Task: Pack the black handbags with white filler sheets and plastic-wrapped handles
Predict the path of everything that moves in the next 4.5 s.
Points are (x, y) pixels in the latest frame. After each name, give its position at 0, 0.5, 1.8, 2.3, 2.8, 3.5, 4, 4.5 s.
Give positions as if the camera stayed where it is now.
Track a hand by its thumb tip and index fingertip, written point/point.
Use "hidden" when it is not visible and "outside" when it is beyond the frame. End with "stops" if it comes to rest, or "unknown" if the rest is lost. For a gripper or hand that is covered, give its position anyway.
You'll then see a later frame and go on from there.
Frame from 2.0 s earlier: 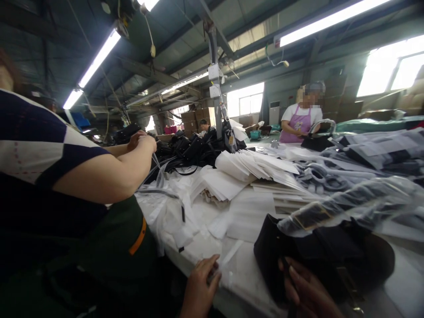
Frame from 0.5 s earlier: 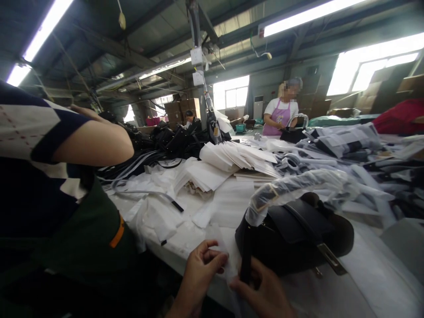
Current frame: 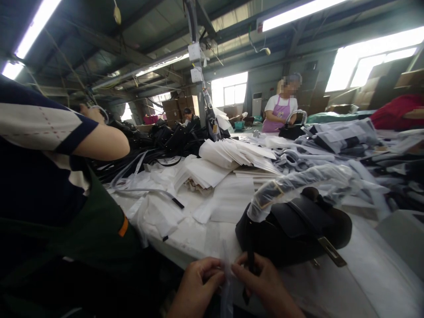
small clear plastic sleeve: (227, 284) (229, 287) (216, 304) (223, 309) stops
left hand: (230, 274)/(231, 274) (228, 273)/(228, 277) (221, 281)/(222, 287) (225, 294)/(228, 301) (226, 296)/(228, 300) (229, 294)/(226, 298) stops
right hand: (230, 263)/(235, 270) (233, 263)/(239, 273) (248, 257)/(239, 255) (245, 259)/(240, 249) (243, 260)/(238, 252) (248, 259)/(242, 249) stops

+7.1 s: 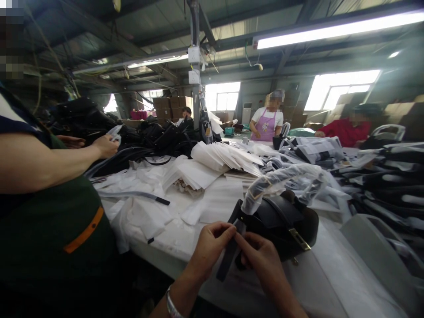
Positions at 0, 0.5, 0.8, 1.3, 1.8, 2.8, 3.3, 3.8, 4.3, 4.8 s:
black handbag with plastic-wrapped handle: (276, 226) (275, 228) (274, 226) (275, 227) (274, 226) (282, 239) (280, 239) stops
small clear plastic sleeve: (230, 249) (230, 241) (231, 240) (230, 248) (231, 237) (230, 244) (230, 247) (236, 250) (236, 255) (232, 263)
left hand: (237, 226)/(237, 232) (233, 221)/(232, 227) (235, 225)/(228, 220) (238, 232)/(234, 239) (237, 224)/(235, 233) (233, 242)/(231, 251) (233, 245)/(234, 245) (233, 259)/(242, 250) (233, 281)/(243, 268) (226, 280)/(229, 290)
right hand: (236, 232)/(236, 247) (243, 230)/(235, 241) (237, 230)/(234, 234) (239, 231)/(236, 235) (239, 226)/(235, 228) (238, 240)/(233, 247) (240, 238)/(239, 254) (243, 238)/(241, 258) (242, 241)/(241, 259) (243, 239)/(240, 254)

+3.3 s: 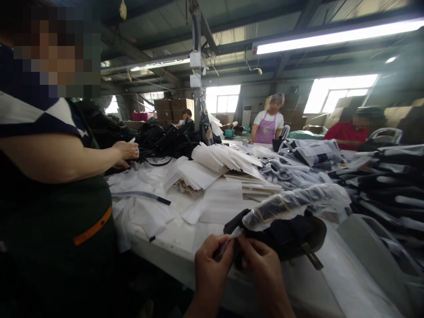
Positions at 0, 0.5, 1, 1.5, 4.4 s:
small clear plastic sleeve: (229, 243) (235, 246) (234, 251) (230, 258) (236, 243)
left hand: (232, 241)/(233, 241) (232, 254)/(241, 245) (232, 274)/(241, 262) (225, 273)/(228, 284) (244, 243)/(238, 244)
right hand: (238, 234)/(238, 251) (241, 234)/(239, 253) (240, 236)/(239, 255) (241, 235)/(238, 250) (251, 251)/(246, 261)

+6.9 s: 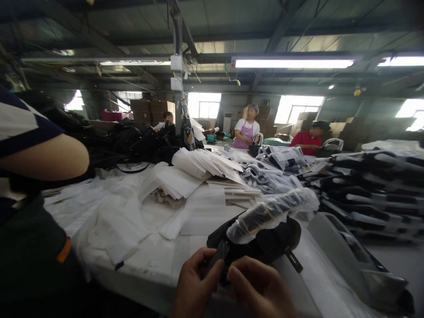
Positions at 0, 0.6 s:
right hand: (230, 271)/(230, 291) (222, 251)/(224, 267)

